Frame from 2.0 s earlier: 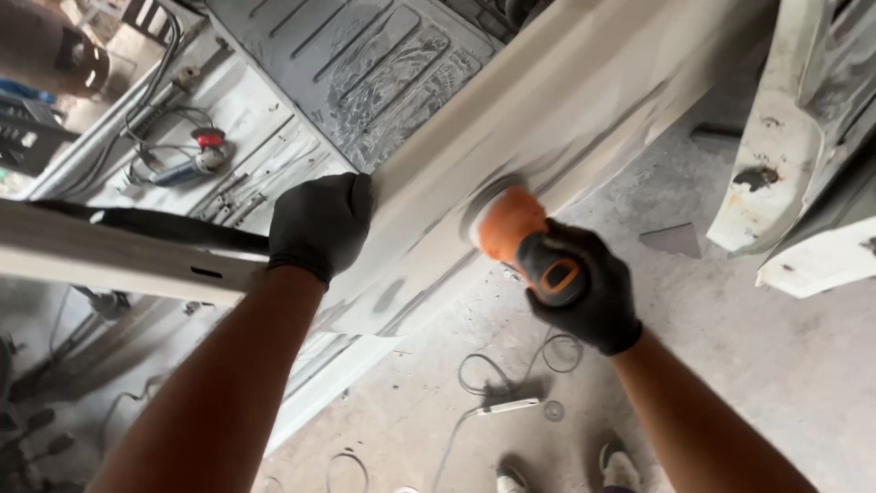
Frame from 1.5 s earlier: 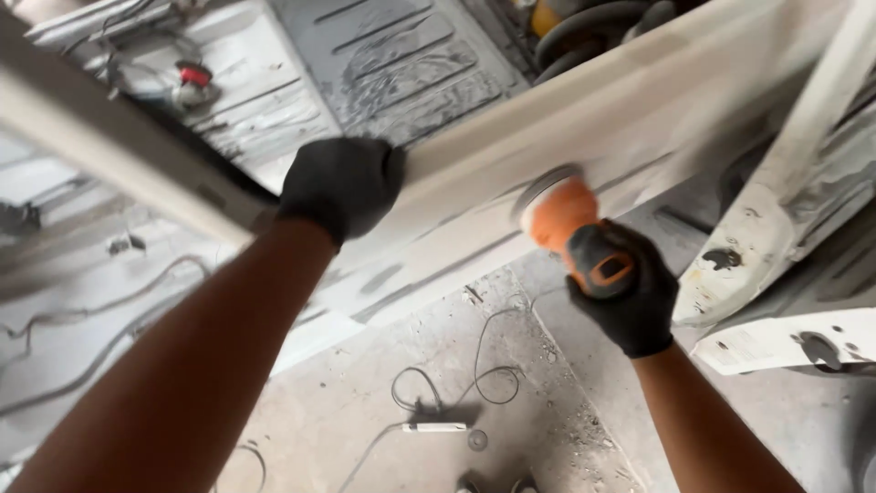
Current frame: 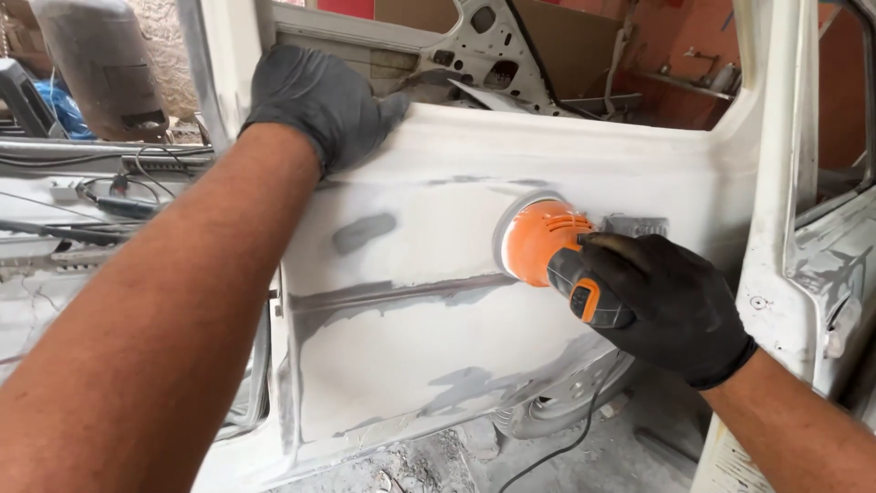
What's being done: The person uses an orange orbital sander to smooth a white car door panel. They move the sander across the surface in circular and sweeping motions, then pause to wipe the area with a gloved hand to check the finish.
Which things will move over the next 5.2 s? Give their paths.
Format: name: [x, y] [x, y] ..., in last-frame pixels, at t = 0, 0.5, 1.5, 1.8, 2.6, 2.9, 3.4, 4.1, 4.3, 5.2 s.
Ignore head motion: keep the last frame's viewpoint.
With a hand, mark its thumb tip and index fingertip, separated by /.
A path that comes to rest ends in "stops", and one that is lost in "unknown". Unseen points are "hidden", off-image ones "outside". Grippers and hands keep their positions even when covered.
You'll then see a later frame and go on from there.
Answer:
orange and black orbital sander: [558, 256] [545, 259] [584, 261] [552, 258] [511, 258] [498, 266] [481, 264] [475, 270] [483, 268] [489, 263]
left hand: [422, 108]/[349, 142] [410, 91]/[363, 105] [272, 31]/[274, 113] [280, 66]/[227, 69] [271, 88]/[217, 74] [266, 93]/[222, 80] [269, 94]/[223, 80] [278, 91]/[219, 79] stops
right hand: [578, 274]/[572, 251] [576, 286]/[565, 257] [605, 278]/[598, 247] [584, 277]/[569, 252] [544, 288]/[526, 257] [531, 291]/[518, 266] [519, 290]/[491, 266] [506, 298]/[484, 272] [513, 289]/[494, 266] [517, 295]/[493, 265]

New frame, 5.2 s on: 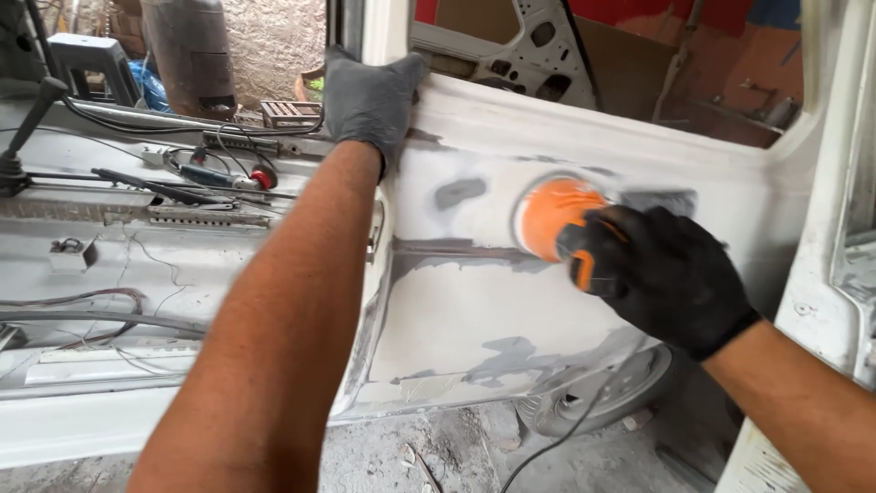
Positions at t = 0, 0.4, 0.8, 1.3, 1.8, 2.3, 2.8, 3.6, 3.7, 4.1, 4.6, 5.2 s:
orange and black orbital sander: [571, 230] [553, 228] [542, 228] [563, 231] [579, 231] [577, 229] [594, 230] [603, 232] [585, 230] [587, 228] [572, 229] [499, 225]
right hand: [592, 260]/[576, 231] [579, 254]/[561, 225] [572, 261]/[547, 231] [588, 262]/[567, 231] [594, 259]/[578, 233] [596, 266]/[572, 237] [606, 263]/[590, 244] [622, 262]/[603, 234] [597, 267]/[581, 234] [602, 262]/[584, 237] [591, 267]/[570, 234] [526, 260]/[514, 234]

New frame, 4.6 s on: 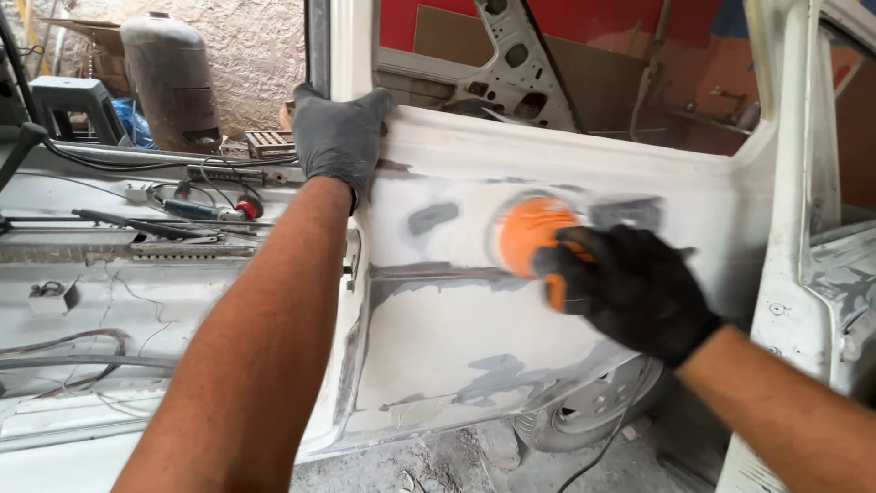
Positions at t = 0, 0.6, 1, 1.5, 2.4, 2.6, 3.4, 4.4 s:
orange and black orbital sander: [543, 246] [471, 248] [504, 250] [493, 251] [506, 248] [550, 247] [522, 249] [593, 246]
left hand: [385, 101]/[343, 96] [383, 100]/[343, 98] [385, 98]/[345, 95] [400, 98]/[339, 100] [404, 101]/[339, 102] [403, 101]/[340, 102] [401, 99]/[346, 101] [394, 95]/[346, 98]
right hand: [565, 283]/[541, 253] [500, 281]/[486, 256] [536, 276]/[507, 258] [525, 286]/[502, 255] [536, 282]/[517, 250] [576, 278]/[555, 255] [563, 279]/[533, 255] [613, 282]/[593, 245]

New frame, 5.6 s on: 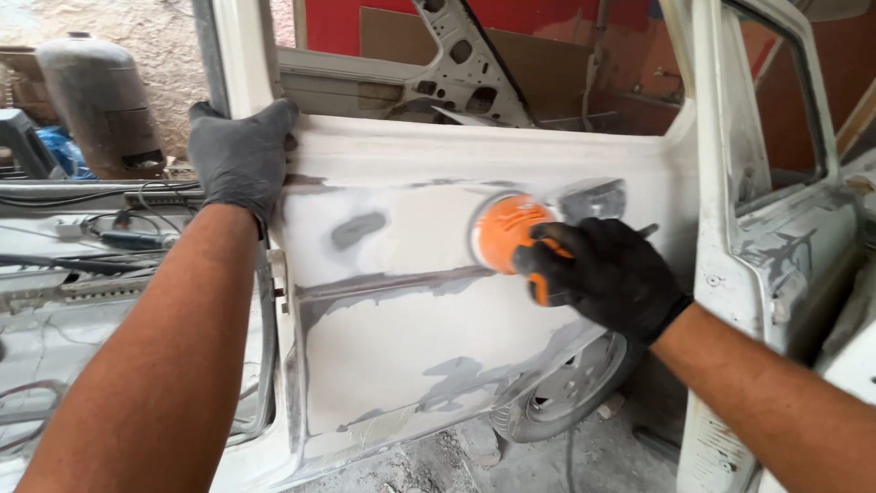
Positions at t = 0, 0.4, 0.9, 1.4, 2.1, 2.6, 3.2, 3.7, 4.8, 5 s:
orange and black orbital sander: [524, 245] [527, 248] [551, 243] [571, 243] [554, 245] [569, 245] [513, 252] [486, 250] [554, 249] [519, 253]
left hand: [290, 107]/[248, 113] [291, 109]/[247, 117] [290, 109]/[248, 114] [290, 115]/[245, 116] [308, 113]/[251, 120] [307, 102]/[258, 109] [292, 113]/[251, 117] [290, 113]/[246, 115] [306, 112]/[251, 121] [310, 114]/[251, 124]
right hand: [552, 274]/[526, 250] [557, 274]/[533, 251] [582, 269]/[553, 247] [594, 271]/[576, 245] [579, 269]/[565, 244] [588, 266]/[579, 240] [541, 278]/[519, 254] [525, 279]/[493, 257] [574, 276]/[556, 247] [556, 278]/[532, 255]

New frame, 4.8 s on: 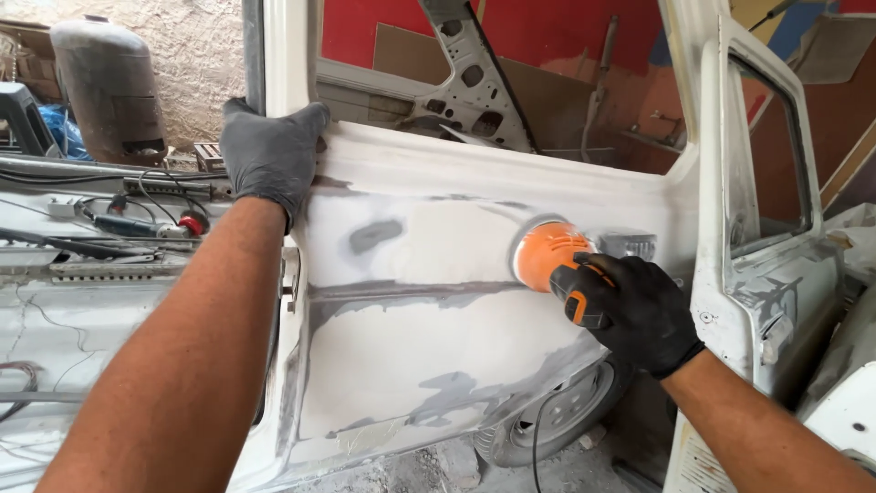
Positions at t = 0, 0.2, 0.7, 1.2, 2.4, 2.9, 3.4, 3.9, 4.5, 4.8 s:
orange and black orbital sander: [561, 268] [527, 270] [519, 267] [563, 266] [523, 266] [529, 269] [560, 261] [567, 265] [512, 268] [582, 263]
right hand: [578, 296]/[563, 267] [560, 297]/[540, 272] [547, 292]/[530, 272] [581, 295]/[576, 268] [548, 294]/[537, 269] [554, 299]/[546, 275] [575, 286]/[576, 257] [583, 289]/[584, 265] [532, 287]/[527, 265] [589, 287]/[591, 262]

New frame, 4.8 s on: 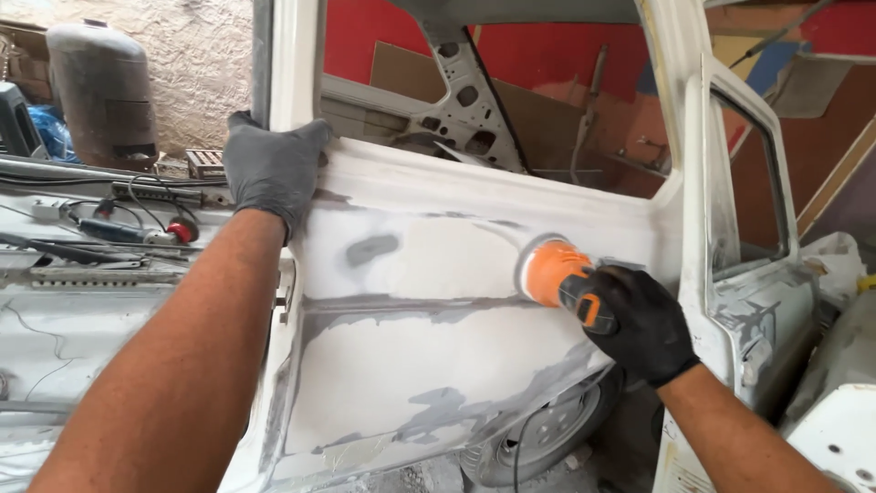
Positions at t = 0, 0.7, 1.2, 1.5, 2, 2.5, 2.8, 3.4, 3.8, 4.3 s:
orange and black orbital sander: [569, 282] [513, 283] [513, 284] [504, 283] [473, 285] [457, 283] [499, 288] [413, 286] [437, 285] [417, 282]
left hand: [324, 132]/[275, 131] [344, 129]/[280, 130] [340, 131]/[281, 134] [345, 128]/[283, 133] [342, 132]/[281, 132] [337, 129]/[280, 128] [336, 133]/[282, 131] [340, 128]/[285, 131] [334, 131]/[288, 137] [346, 130]/[284, 129]
right hand: [577, 306]/[578, 281] [532, 306]/[525, 284] [537, 306]/[524, 282] [520, 308]/[511, 281] [503, 309]/[489, 282] [484, 315]/[468, 287] [512, 317]/[506, 286] [449, 316]/[422, 288] [467, 312]/[453, 284] [454, 301]/[435, 271]

